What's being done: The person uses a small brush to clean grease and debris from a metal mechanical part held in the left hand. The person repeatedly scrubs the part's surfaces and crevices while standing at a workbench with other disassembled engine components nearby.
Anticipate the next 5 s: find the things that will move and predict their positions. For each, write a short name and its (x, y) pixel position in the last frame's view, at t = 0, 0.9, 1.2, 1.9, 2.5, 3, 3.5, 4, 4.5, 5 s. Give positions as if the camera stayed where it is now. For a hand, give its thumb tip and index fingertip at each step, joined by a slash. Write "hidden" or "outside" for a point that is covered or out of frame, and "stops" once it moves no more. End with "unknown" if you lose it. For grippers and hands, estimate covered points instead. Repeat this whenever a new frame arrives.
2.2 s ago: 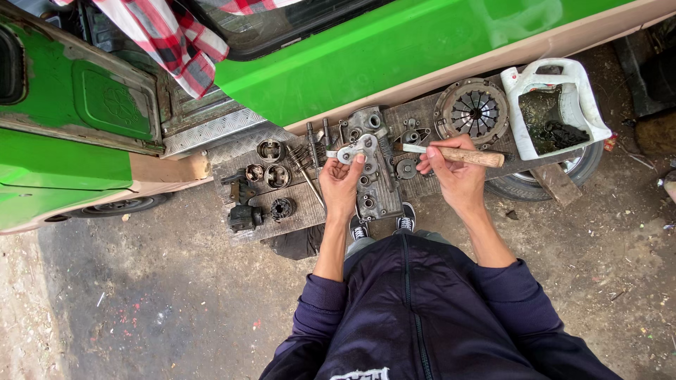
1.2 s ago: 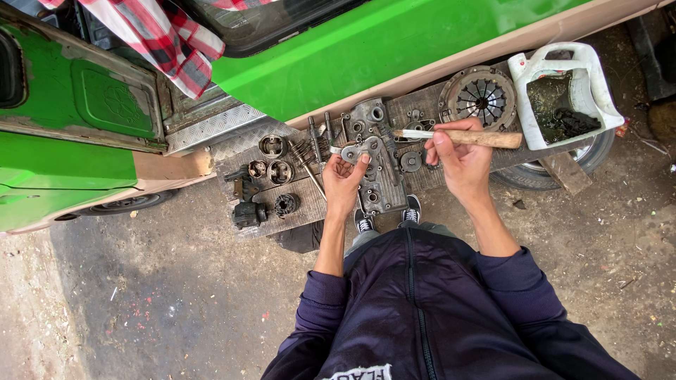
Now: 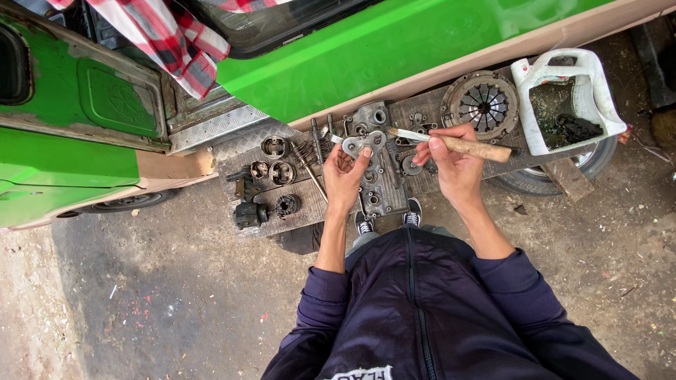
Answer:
small wooden-handled brush: (450, 142) (446, 158) (444, 152) (444, 145) (450, 151) (459, 146) (449, 154) (460, 150) (467, 148) (461, 148)
left hand: (367, 150)/(363, 145) (357, 151)/(356, 146) (359, 152)/(358, 145) (374, 156)/(362, 141) (374, 157)/(360, 141) (369, 157)/(354, 141) (369, 156)/(352, 137) (377, 160)/(357, 140) (370, 161)/(355, 144) (367, 154)/(361, 147)
right hand: (431, 137)/(434, 131) (430, 151)/(431, 145) (427, 146)/(428, 146) (425, 142)/(428, 137) (434, 144)/(438, 137) (439, 139)/(444, 133) (433, 149)/(436, 140) (445, 142)/(453, 132) (449, 139)/(453, 131) (442, 143)/(444, 135)

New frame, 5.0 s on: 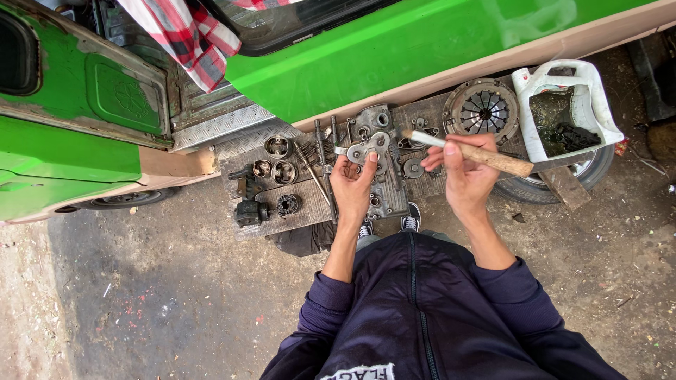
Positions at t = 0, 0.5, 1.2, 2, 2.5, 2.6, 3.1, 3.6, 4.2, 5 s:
small wooden-handled brush: (467, 151) (445, 154) (450, 149) (441, 148) (444, 151) (444, 154) (443, 151) (444, 151) (462, 136) (446, 144)
left hand: (373, 156)/(367, 148) (368, 151)/(366, 147) (367, 148)/(367, 145) (361, 143)/(362, 141) (368, 144)/(365, 141) (368, 144)/(367, 142) (368, 143)/(367, 141) (368, 142)/(366, 140) (372, 144)/(370, 139) (395, 150)/(384, 141)
right hand: (448, 145)/(451, 138) (427, 150)/(429, 147) (433, 143)/(435, 139) (427, 146)/(429, 142) (427, 149)/(429, 148) (425, 151)/(428, 149) (425, 148)/(428, 146) (426, 150)/(429, 148) (444, 129)/(448, 127) (432, 142)/(435, 135)

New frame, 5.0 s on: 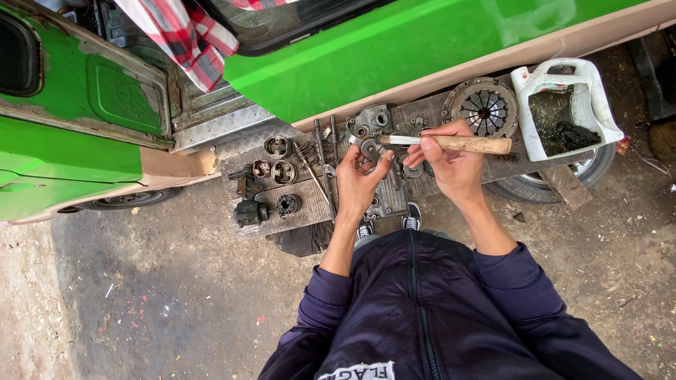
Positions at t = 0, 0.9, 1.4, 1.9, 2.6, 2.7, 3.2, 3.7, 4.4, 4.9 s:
three-lobed metal bracket part: (373, 149) (371, 144) (365, 138) (369, 143) (368, 144) (369, 143) (372, 146) (372, 147) (380, 146) (380, 152)
small wooden-handled brush: (445, 142) (463, 137) (436, 153) (453, 140) (457, 139) (455, 142) (445, 136) (456, 133) (437, 136) (450, 144)
left hand: (393, 148)/(383, 140) (377, 151)/(370, 148) (365, 142)/(363, 137) (371, 147)/(367, 142) (371, 148)/(367, 144) (371, 148)/(365, 141) (378, 150)/(374, 146) (379, 152)/(376, 146) (388, 157)/(377, 146) (392, 165)/(385, 148)
right hand: (431, 140)/(434, 133) (437, 129)/(443, 124) (419, 149)/(422, 144) (433, 132)/(436, 125) (433, 134)/(440, 126) (436, 134)/(439, 129) (424, 133)/(430, 131) (431, 124)/(438, 118) (419, 134)/(417, 128) (435, 138)/(439, 135)

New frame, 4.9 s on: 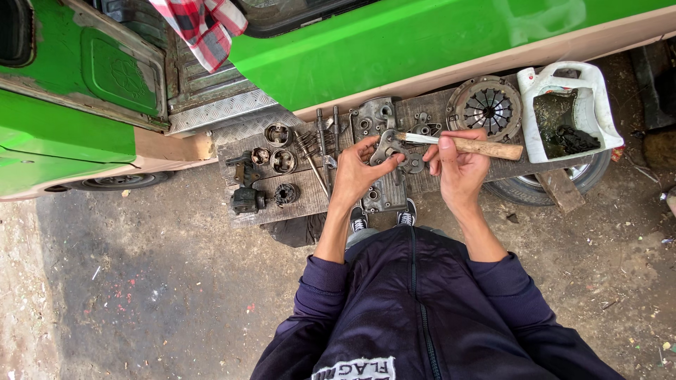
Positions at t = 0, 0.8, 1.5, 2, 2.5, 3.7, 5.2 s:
three-lobed metal bracket part: (387, 148) (379, 144) (383, 147) (382, 150) (381, 148) (371, 144) (379, 145)
small wooden-handled brush: (458, 144) (447, 139) (451, 127) (440, 133) (430, 135) (462, 136) (452, 119)
left hand: (398, 161)/(392, 144) (389, 155)/(381, 141) (392, 159)/(378, 138) (393, 165)/(377, 138) (391, 161)/(377, 138) (378, 153)/(367, 131) (388, 157)/(371, 131)
right hand: (445, 136)/(448, 133) (427, 137)/(431, 130) (426, 127)/(434, 120) (419, 132)/(423, 130) (410, 137)/(414, 133) (435, 131)/(438, 125) (432, 118)/(434, 115)

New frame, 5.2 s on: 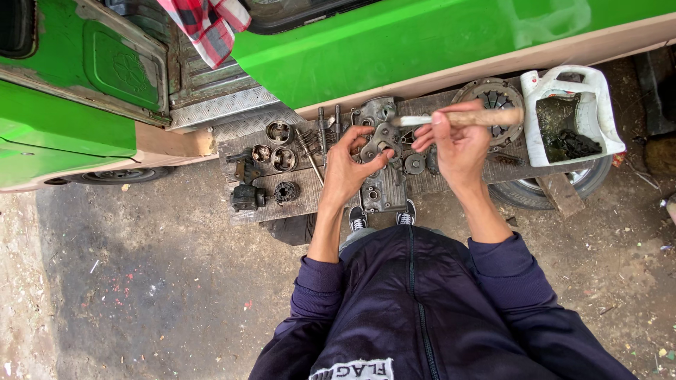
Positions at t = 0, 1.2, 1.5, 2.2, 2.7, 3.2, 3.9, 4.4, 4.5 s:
small wooden-handled brush: (456, 118) (457, 134) (463, 131) (459, 128) (446, 139) (442, 145) (460, 117) (438, 125) (450, 119)
left hand: (390, 155)/(374, 128) (387, 147)/(367, 125) (387, 149)/(369, 127) (382, 148)/(367, 128) (382, 144)/(371, 127) (382, 142)/(370, 127) (396, 150)/(376, 125) (399, 152)/(378, 124) (396, 156)/(376, 131)
right hand: (436, 116)/(438, 113) (442, 127)/(445, 121) (447, 121)/(452, 118) (443, 122)/(442, 121) (432, 132)/(438, 129) (426, 136)/(430, 134) (433, 119)/(440, 109) (413, 136)/(414, 128) (424, 123)/(428, 116)

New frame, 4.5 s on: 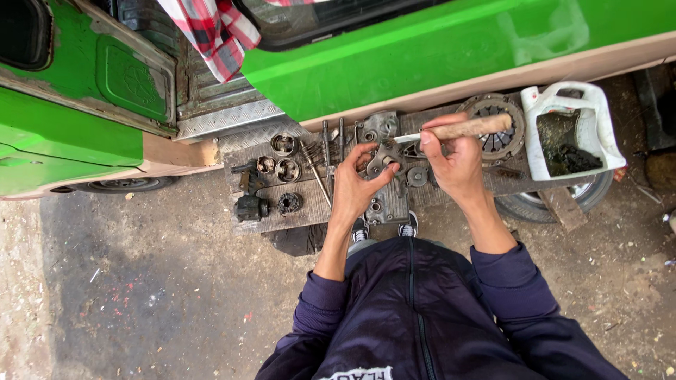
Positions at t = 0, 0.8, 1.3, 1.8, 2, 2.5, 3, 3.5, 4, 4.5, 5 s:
three-lobed metal bracket part: (386, 156) (388, 152) (388, 153) (388, 152) (387, 152) (386, 148) (372, 140) (374, 144) stops
small wooden-handled brush: (450, 131) (438, 132) (448, 125) (461, 126) (442, 135) (472, 133) (432, 173) (446, 171) (444, 163) (449, 163) (453, 159)
left hand: (398, 167)/(378, 142) (403, 163)/(380, 135) (404, 164)/(380, 137) (401, 165)/(381, 140) (399, 165)/(381, 141) (392, 157)/(379, 141) (373, 143)/(360, 144) (357, 142)/(359, 147) stops
right hand: (425, 135)/(429, 128) (415, 141)/(416, 136) (428, 129)/(428, 126) (433, 128)/(438, 119) (420, 141)/(422, 133) (446, 129)/(453, 121) (415, 173)/(422, 167) (425, 169)/(429, 166) (428, 160)/(433, 157) (428, 159)/(433, 156) (433, 154)/(439, 151)

